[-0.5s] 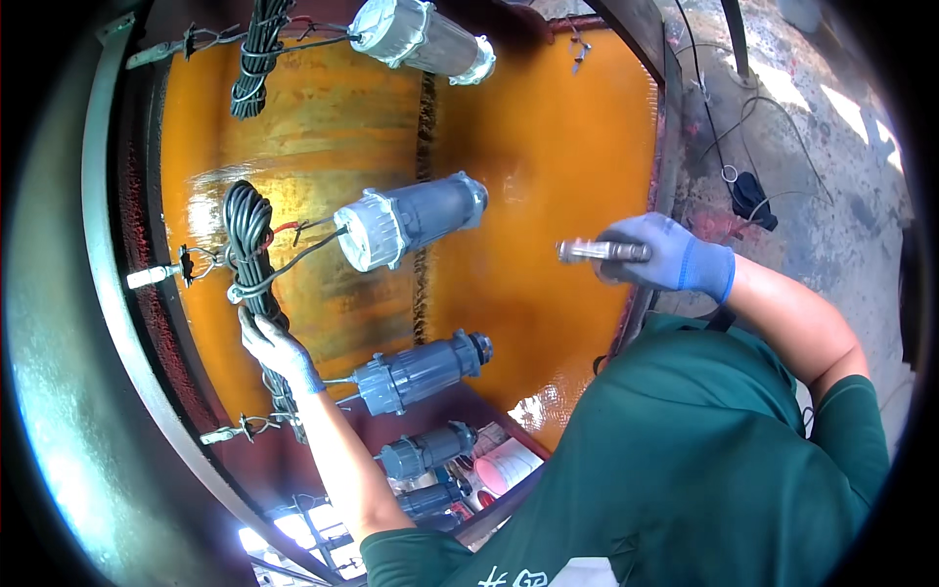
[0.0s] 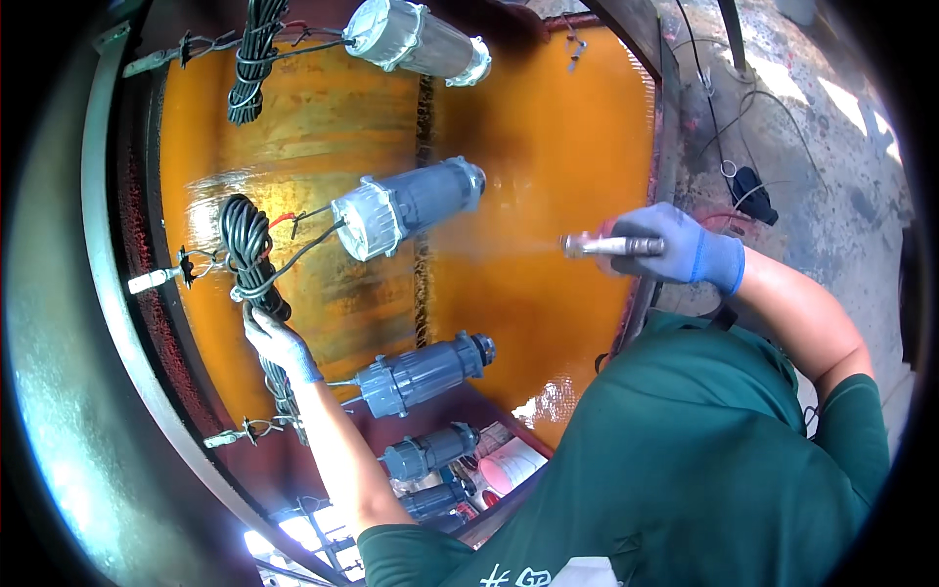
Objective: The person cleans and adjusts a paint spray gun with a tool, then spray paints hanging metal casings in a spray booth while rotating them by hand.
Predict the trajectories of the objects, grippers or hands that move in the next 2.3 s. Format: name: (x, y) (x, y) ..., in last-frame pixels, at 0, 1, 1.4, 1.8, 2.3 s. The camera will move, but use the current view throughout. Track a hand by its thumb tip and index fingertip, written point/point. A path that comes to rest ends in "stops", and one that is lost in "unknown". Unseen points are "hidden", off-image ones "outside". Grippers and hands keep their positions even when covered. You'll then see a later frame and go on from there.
metal paint spray gun: (613, 245) (624, 221) (620, 224) (602, 250) (573, 225)
gray metal pump casing with coiled black cord: (409, 205) (416, 225) (416, 221) (410, 208) (415, 213)
left hand: (254, 311)/(245, 305) (236, 331)/(225, 311) (243, 317)/(250, 281) (250, 320)/(252, 294) (250, 334)/(250, 305)
right hand: (614, 256)/(614, 241) (622, 255)/(618, 233) (621, 253)/(617, 233) (607, 263)/(608, 246) (577, 251)/(579, 226)

